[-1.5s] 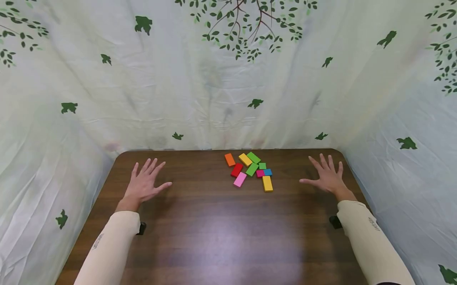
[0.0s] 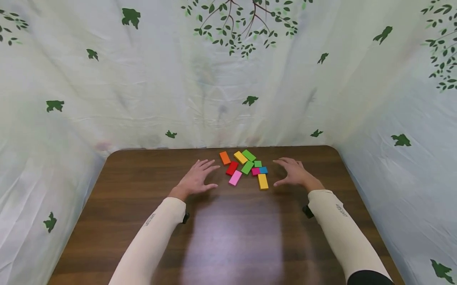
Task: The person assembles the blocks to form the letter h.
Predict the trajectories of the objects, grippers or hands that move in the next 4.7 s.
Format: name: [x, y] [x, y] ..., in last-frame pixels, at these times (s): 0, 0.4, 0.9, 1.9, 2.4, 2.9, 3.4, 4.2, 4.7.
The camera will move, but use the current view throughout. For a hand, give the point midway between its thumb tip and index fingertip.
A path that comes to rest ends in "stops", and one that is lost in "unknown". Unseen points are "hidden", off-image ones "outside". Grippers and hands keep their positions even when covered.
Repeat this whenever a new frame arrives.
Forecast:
light pink rectangular block: [235, 178] [235, 178] [235, 178] [236, 181] [236, 181] [236, 180] [232, 184] [213, 204] [196, 218]
left hand: [212, 176] [221, 177] [230, 180] [233, 180] [233, 179] [232, 179] [227, 184] [209, 204] [191, 219]
right hand: [267, 173] [263, 175] [257, 180] stops

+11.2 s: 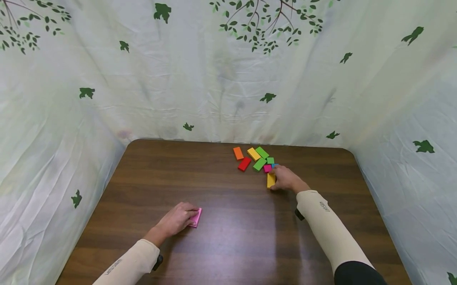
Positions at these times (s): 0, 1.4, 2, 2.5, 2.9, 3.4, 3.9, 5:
yellow rectangular block: [271, 181] [234, 176] [219, 183] [206, 190] [200, 195] [197, 198] stops
right hand: [263, 181] [226, 176] [212, 183] [199, 191] [193, 196] [190, 199] stops

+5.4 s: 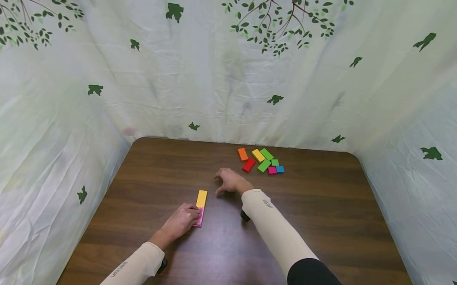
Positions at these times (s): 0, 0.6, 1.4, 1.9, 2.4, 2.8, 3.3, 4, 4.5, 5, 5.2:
green rectangular block: [264, 165] [264, 165] [263, 166] [261, 168] [259, 171] [256, 173] [248, 172] [227, 174] [213, 177] [206, 180] [205, 181]
right hand: [209, 185] [248, 167] [255, 167] [254, 169] [251, 172] [247, 173] [240, 172] [220, 173] [207, 176] [201, 182] [199, 182]

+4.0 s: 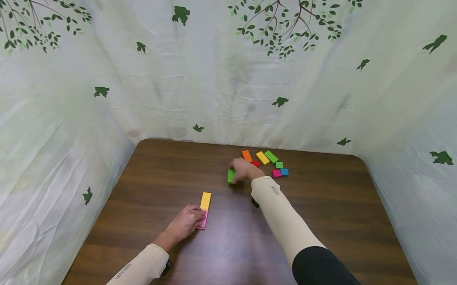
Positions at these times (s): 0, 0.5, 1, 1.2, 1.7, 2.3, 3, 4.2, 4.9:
green rectangular block: [231, 176] [218, 179] [211, 182] stops
right hand: [224, 175] [211, 178] [205, 184] [204, 184] [201, 184] [200, 184] [201, 183] [242, 167] [244, 168]

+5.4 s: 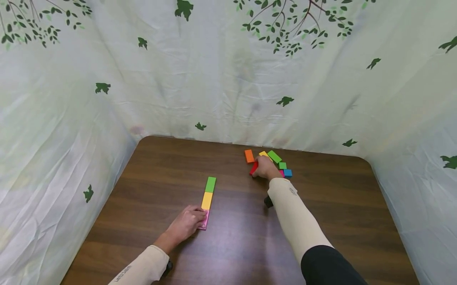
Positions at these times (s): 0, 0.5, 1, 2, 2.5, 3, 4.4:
red rectangular block: [254, 168] [252, 172] [245, 172] [222, 169] [216, 169] stops
right hand: [247, 168] [244, 171] [237, 171] [215, 168] [209, 168] stops

